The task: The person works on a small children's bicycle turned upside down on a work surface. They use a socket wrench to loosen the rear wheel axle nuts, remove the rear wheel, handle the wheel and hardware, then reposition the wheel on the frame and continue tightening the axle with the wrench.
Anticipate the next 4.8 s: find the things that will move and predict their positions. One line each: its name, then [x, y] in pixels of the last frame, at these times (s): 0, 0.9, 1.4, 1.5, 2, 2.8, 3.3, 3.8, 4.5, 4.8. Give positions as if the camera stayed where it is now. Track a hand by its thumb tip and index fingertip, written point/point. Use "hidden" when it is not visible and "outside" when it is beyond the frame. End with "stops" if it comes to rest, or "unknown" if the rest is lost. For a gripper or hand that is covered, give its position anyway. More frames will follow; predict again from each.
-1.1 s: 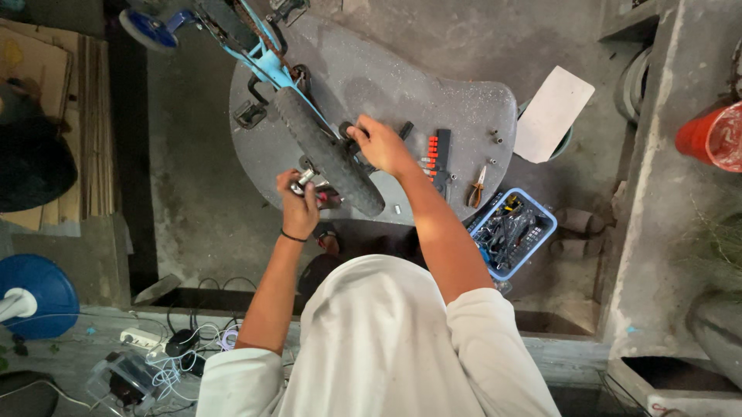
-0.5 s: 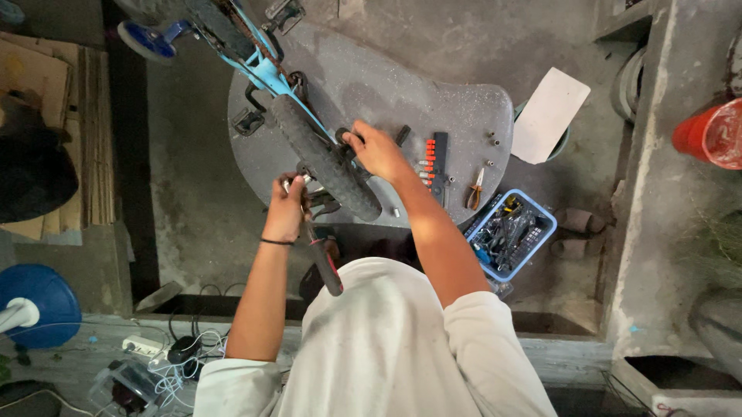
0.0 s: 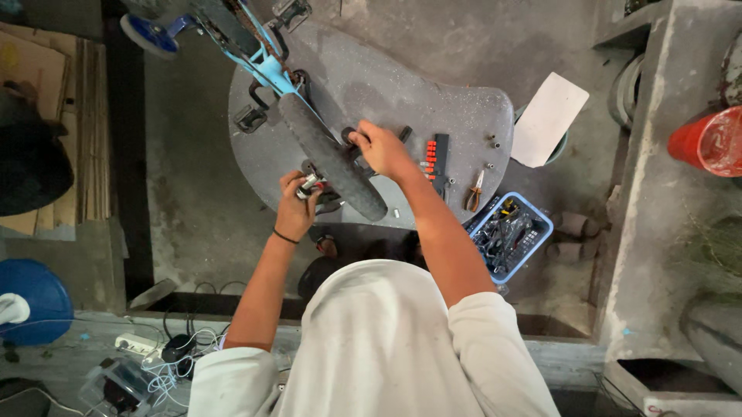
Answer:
ratchet socket wrench with red and black handle: [311, 188] [321, 235] [326, 235] [331, 227] [308, 189] [314, 226] [316, 199] [329, 221] [324, 232] [328, 233]
left hand: [317, 191]/[303, 180] [285, 181]/[310, 197] [295, 190]/[312, 197] [304, 196]/[313, 192] [314, 198]/[299, 175] [291, 180]/[309, 200] [318, 198]/[307, 179] [310, 186]/[313, 183] [293, 180]/[314, 184] [298, 181]/[308, 189]

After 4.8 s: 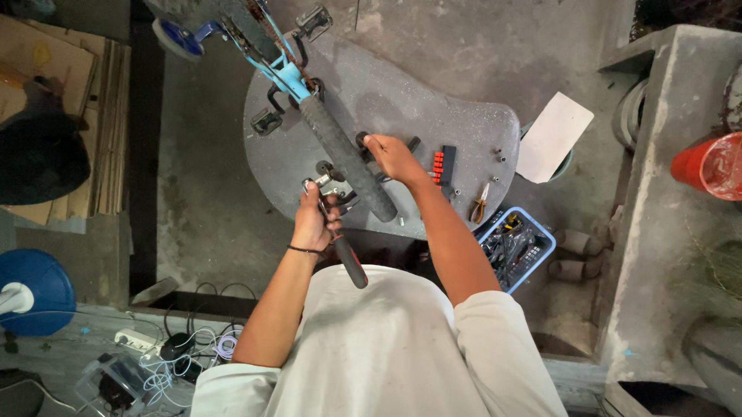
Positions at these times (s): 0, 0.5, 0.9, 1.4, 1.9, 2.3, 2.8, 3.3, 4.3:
ratchet socket wrench with red and black handle: [336, 235] [326, 199] [318, 191] [322, 215] [306, 235] [302, 226] [327, 231] [327, 206] [334, 235]
left hand: [310, 183]/[319, 191] [326, 196]/[311, 175] [327, 194]/[311, 173] [302, 189]/[307, 183] [277, 184]/[295, 195] [287, 182]/[305, 189] [311, 192]/[317, 196] [331, 201]/[309, 177] [311, 192]/[316, 187]
right hand: [367, 138]/[369, 147] [367, 138]/[373, 149] [366, 136]/[374, 147] [377, 129]/[374, 139] [365, 158]/[362, 140] [356, 144]/[353, 137] [367, 145]/[362, 139] [371, 146]/[367, 141] [372, 145]/[370, 140]

